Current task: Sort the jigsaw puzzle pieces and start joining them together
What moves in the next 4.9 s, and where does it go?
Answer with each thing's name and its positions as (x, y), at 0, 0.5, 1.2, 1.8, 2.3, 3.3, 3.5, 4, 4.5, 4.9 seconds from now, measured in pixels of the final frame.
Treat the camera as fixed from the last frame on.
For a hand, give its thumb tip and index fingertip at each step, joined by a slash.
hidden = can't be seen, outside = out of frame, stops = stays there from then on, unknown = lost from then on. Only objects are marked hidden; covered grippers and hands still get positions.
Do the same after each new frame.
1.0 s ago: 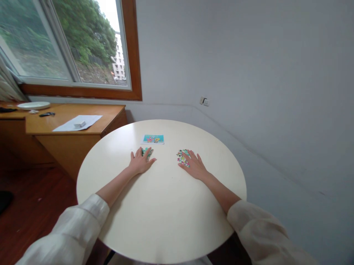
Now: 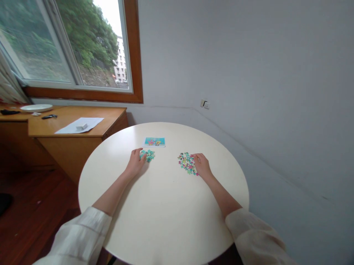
left hand: (145, 154)/(143, 149) (144, 153)/(142, 149) (158, 160)/(162, 158) (164, 170)/(165, 168) stops
right hand: (195, 155)/(190, 157) (184, 160)/(181, 161) (166, 173)/(161, 175) (190, 155)/(185, 155) (189, 157)/(184, 157) (181, 163)/(183, 161) (181, 163)/(182, 162) (181, 163)/(182, 162) (181, 163)/(177, 163) (179, 164)/(177, 164)

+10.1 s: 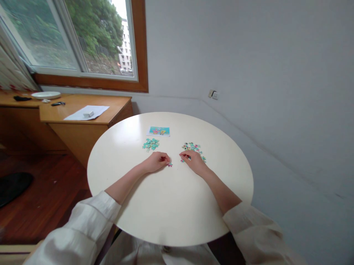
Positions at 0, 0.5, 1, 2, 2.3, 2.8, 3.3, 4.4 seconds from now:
teal patterned jigsaw piece: (182, 160) (182, 160) (182, 159) (180, 158) (177, 159) (175, 159) (175, 160) (172, 160)
left hand: (169, 162)/(169, 165) (171, 167)/(168, 163) (170, 166)/(170, 165) (174, 168)/(173, 166) (175, 167)/(173, 165) (175, 167)/(172, 166) (176, 166)/(172, 166) (167, 163)/(174, 165)
right hand: (182, 157)/(179, 157) (182, 156)/(183, 155) (181, 159)/(183, 157) (178, 157)/(179, 155) (176, 158)/(175, 157) (174, 159)/(174, 159) (174, 160)/(173, 159) (181, 154)/(181, 155)

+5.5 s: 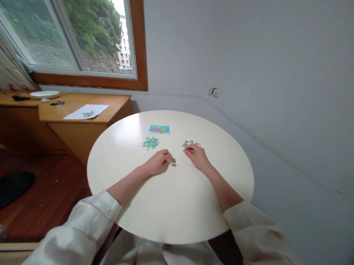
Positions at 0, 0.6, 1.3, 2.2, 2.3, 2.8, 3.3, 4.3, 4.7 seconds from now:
right hand: (185, 150)/(185, 152) (195, 151)/(192, 151) (191, 153)/(191, 152) (189, 154)/(190, 152) (190, 153)/(190, 152) (196, 152)/(192, 152) (190, 153)/(191, 153) (200, 149)/(195, 150) (189, 150)/(184, 149)

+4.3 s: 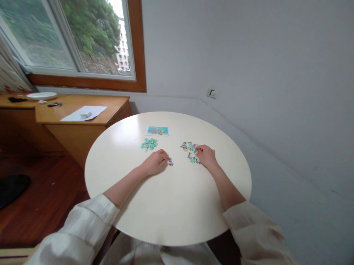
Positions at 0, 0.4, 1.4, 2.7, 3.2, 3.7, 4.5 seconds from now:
green and black jigsaw piece: (183, 147) (184, 147) (179, 157) stops
right hand: (200, 149)/(194, 151) (189, 151)/(183, 150) (187, 151)/(184, 152) (180, 157)/(180, 156) stops

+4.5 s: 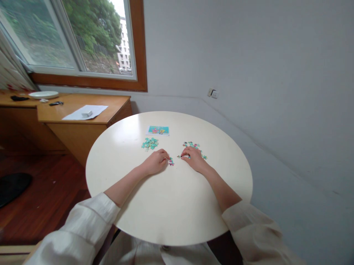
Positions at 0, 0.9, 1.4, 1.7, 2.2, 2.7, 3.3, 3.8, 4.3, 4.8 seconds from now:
right hand: (182, 157)/(181, 157) (182, 157)/(181, 157) (182, 157)/(182, 157) (182, 157)/(182, 156) (182, 158)/(181, 157) (182, 157)/(181, 158) (186, 152)/(183, 150) (186, 154)/(182, 154) (183, 156)/(183, 158) (199, 146)/(198, 148)

